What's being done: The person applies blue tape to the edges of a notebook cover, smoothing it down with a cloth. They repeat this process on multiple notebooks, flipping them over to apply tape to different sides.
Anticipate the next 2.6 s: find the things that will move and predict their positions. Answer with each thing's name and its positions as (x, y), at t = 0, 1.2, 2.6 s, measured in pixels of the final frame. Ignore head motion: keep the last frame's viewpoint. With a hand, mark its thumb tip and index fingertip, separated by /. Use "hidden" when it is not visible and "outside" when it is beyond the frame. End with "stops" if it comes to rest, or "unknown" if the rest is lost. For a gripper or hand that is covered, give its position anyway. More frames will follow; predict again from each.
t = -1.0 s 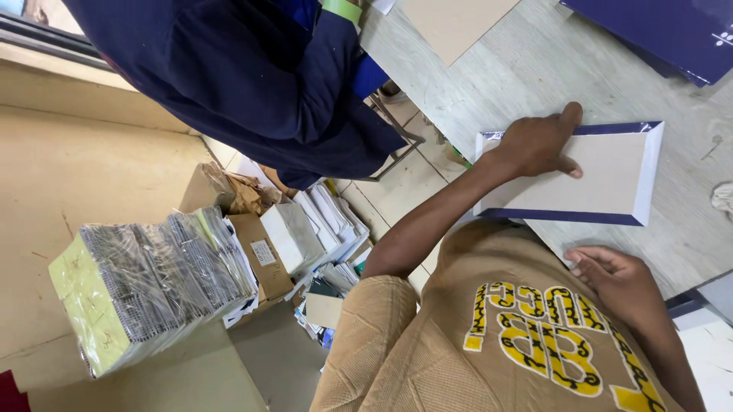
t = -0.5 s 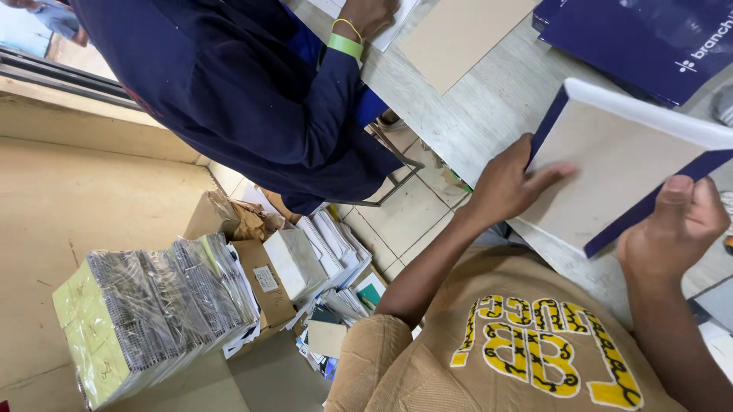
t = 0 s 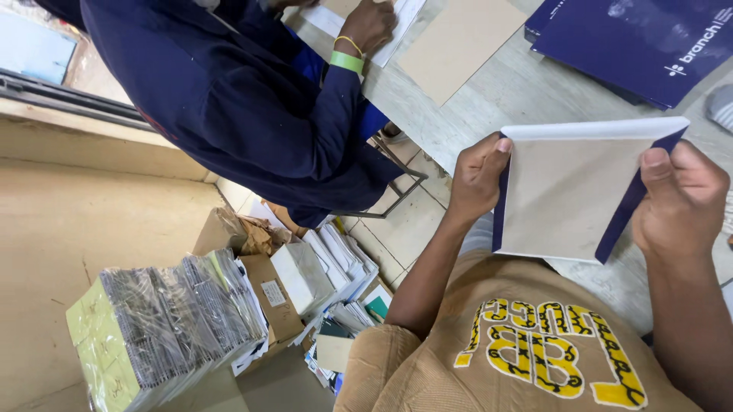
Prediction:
cardboard notebook cover with blue and white edges: (569, 191) (572, 218) (567, 175)
left hand: (505, 141)/(510, 156) (563, 186)/(568, 177) (482, 184)/(487, 161)
right hand: (651, 149)/(661, 188) (576, 189)/(574, 184) (656, 137)/(655, 141)

